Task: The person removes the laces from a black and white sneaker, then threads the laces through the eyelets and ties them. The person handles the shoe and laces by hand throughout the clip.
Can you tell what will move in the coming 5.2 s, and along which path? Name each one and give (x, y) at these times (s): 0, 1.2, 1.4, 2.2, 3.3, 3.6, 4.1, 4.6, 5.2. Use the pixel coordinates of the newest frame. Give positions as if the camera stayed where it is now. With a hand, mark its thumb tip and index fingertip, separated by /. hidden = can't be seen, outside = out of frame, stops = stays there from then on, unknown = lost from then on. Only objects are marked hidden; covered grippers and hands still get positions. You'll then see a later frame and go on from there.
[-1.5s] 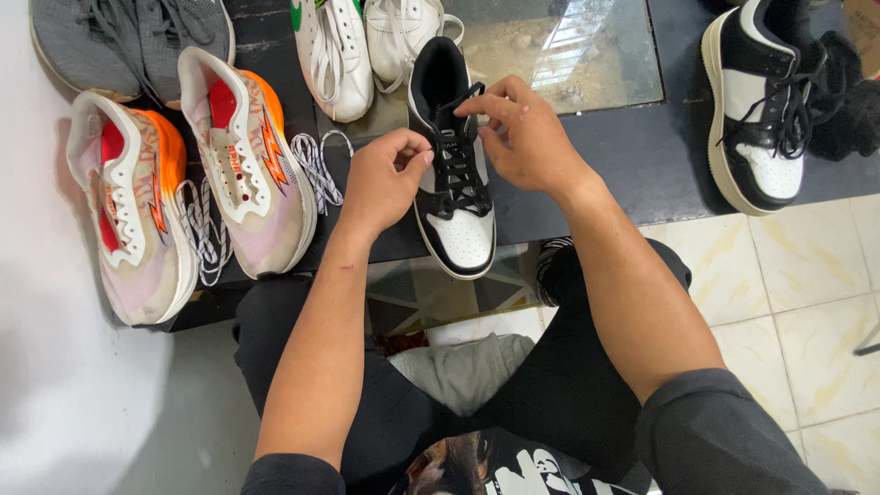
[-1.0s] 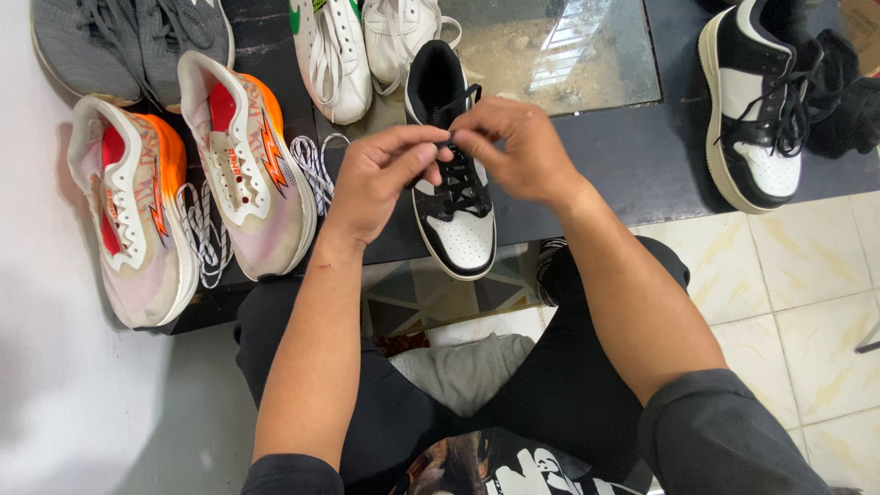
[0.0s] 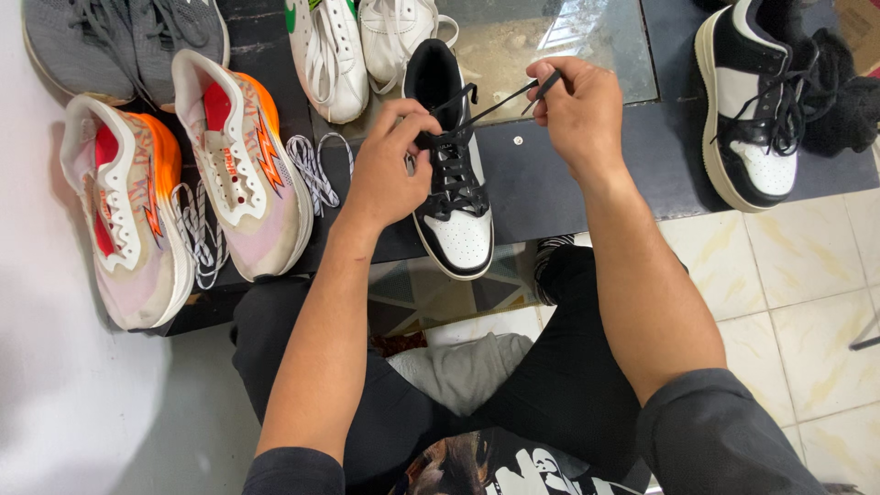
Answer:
black and white sneaker: (450, 168) (449, 170) (448, 171) (447, 173) (438, 173) (434, 175) (430, 171) (434, 173) (440, 182)
left hand: (424, 158)/(434, 135) (426, 154)/(434, 142) (444, 139)/(442, 131) (451, 143)/(447, 132) (437, 142)/(434, 137) (437, 142)/(434, 142) (282, 70)/(296, 67) (377, 84)/(395, 76) (426, 123)/(424, 124)
right hand: (541, 65)/(529, 71) (531, 72)/(516, 68) (496, 102)/(486, 95) (474, 140)/(479, 138) (461, 144)/(446, 120) (463, 148)/(446, 119) (468, 149)/(447, 121) (439, 143)/(445, 135) (458, 109)/(459, 118)

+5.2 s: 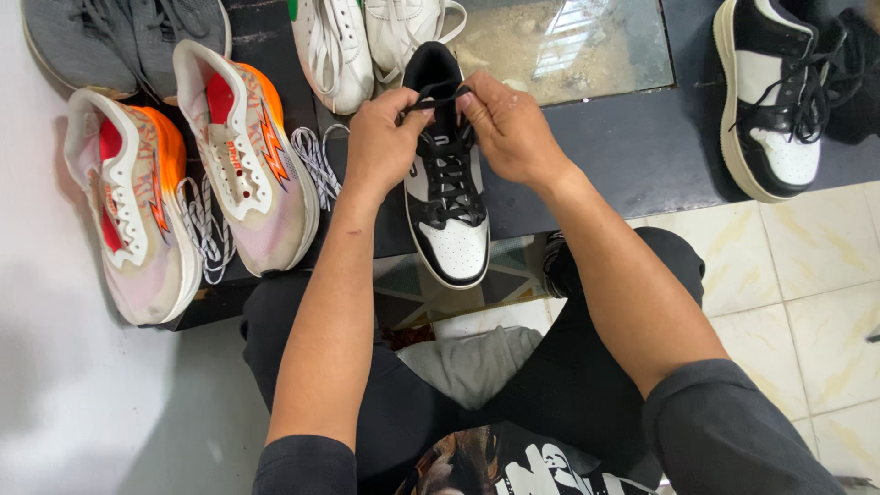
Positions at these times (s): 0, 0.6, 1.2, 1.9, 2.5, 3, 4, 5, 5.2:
black and white sneaker: (444, 170) (444, 155) (451, 159) (462, 162) (469, 166) (468, 173) (461, 170) stops
left hand: (429, 109)/(427, 110) (385, 70)/(408, 94) (448, 61)/(446, 23) (465, 78)/(470, 64) (468, 83)/(463, 64) (449, 86)/(462, 107) (410, 130)/(416, 110) (450, 148)/(449, 134) (457, 140)/(455, 127)
right hand: (460, 93)/(462, 103) (505, 57)/(494, 70) (502, 54)/(469, 38) (456, 95)/(443, 54) (454, 126)/(448, 115) (485, 141)/(478, 128) (523, 151)/(520, 146) (478, 150)/(487, 140) (478, 155)/(488, 143)

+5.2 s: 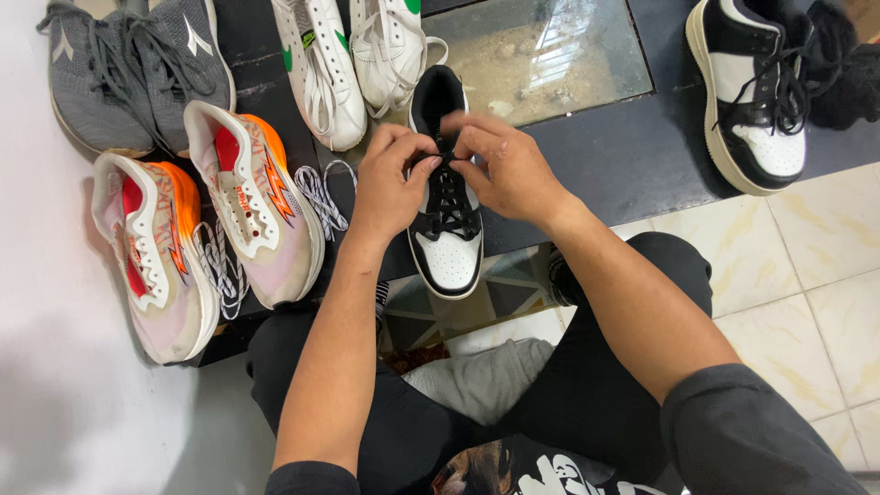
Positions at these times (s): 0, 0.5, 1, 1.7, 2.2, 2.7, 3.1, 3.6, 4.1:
black and white sneaker: (443, 186) (444, 173) (451, 170) (451, 170) (453, 173) stops
left hand: (436, 158)/(432, 146) (417, 148)/(411, 147) (427, 176)/(430, 167) (452, 135)/(447, 128) (454, 133)/(459, 123) (449, 139)/(429, 127) (443, 140)/(430, 109) (439, 149)/(437, 117) (448, 147)/(450, 120)
right hand: (456, 170)/(464, 158) (473, 149)/(478, 140) (486, 160)/(478, 163) (468, 127)/(466, 118) (467, 126)/(462, 116) (459, 138)/(453, 128) (468, 150)/(458, 145) (465, 153)/(456, 150) (460, 144)/(467, 132)

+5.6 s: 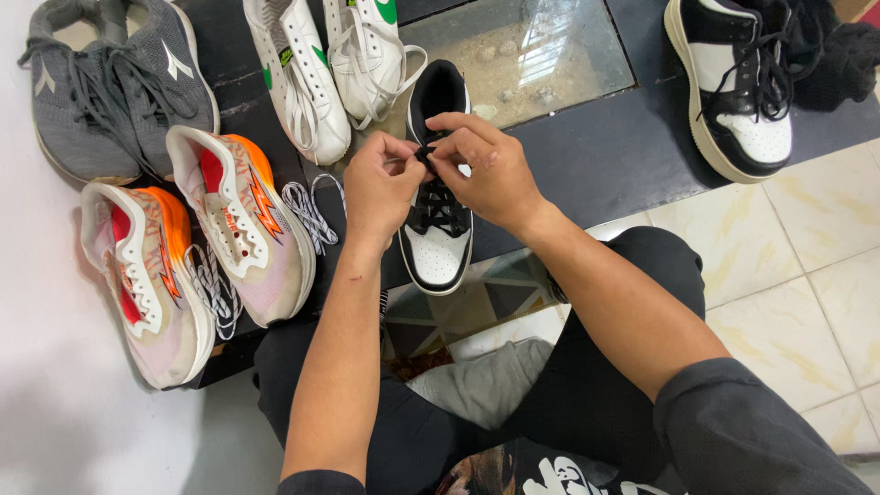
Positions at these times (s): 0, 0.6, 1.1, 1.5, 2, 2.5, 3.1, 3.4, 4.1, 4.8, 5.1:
left hand: (416, 160)/(413, 159) (403, 160)/(394, 160) (413, 161)/(412, 130) (442, 142)/(432, 128) (440, 167)/(423, 154) (411, 157)/(410, 146) (416, 152)/(415, 143) (419, 149)/(417, 134) (425, 158)/(423, 135) (413, 163)/(415, 136) (413, 166)/(414, 147)
right hand: (432, 157)/(443, 150) (470, 162)/(480, 156) (467, 180)/(463, 142) (444, 191)/(462, 157) (462, 140)/(452, 119) (443, 154)/(447, 147) (442, 153)/(449, 147) (445, 157)/(452, 149) (472, 185)/(483, 178) (472, 163)/(478, 160) (479, 167)/(485, 162)

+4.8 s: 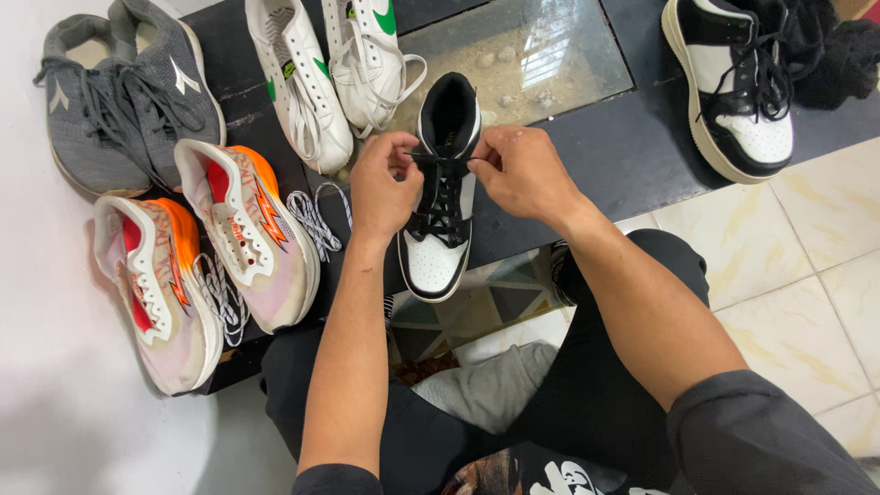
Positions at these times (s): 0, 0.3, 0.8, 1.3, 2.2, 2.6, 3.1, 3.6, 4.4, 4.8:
black and white sneaker: (440, 190) (441, 190) (436, 193) (443, 187) (466, 119) (454, 114) (492, 64) outside outside outside
left hand: (414, 167)/(415, 139) (414, 169)/(414, 150) (419, 156)/(416, 153) (421, 160)/(412, 163) (431, 158)/(418, 113) (417, 135)/(449, 123) (461, 76)/(472, 48) outside outside outside
right hand: (471, 165)/(477, 162) (478, 168)/(484, 164) (447, 187)/(454, 162) (455, 202)/(481, 172) (532, 91)/(492, 96) (502, 122)/(512, 82) (553, 74)/(547, 36) (561, 8)/outside outside outside

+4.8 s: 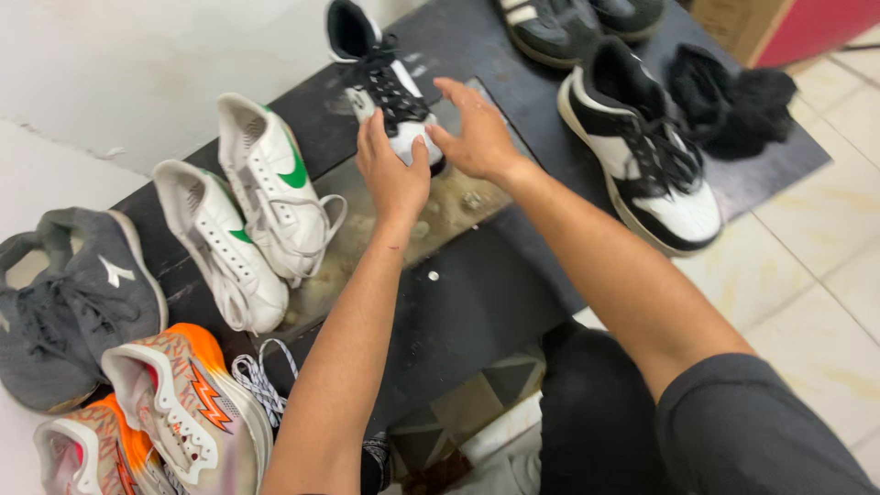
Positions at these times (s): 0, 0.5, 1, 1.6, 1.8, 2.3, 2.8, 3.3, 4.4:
black and white sneaker: (389, 96) (383, 127) stops
black and white sneaker: (641, 148) (641, 148) (638, 180) (508, 217) (445, 240) (346, 259) (351, 261) (329, 272) (345, 267)
left hand: (420, 140)/(377, 109) (597, 192)/(569, 162) (633, 193)/(575, 176) (498, 244)/(463, 204) (443, 267)/(414, 229) (370, 282)/(330, 256) (359, 276)/(345, 263) (339, 283)/(343, 276) (292, 287)/(303, 280)
right hand: (432, 129)/(442, 82) (639, 93)/(649, 71) (678, 134)/(640, 143) (580, 168)/(547, 167) (498, 184)/(475, 189) (394, 209)/(383, 219) (396, 218)/(386, 228) (356, 276)/(343, 251) (423, 203)/(402, 182)

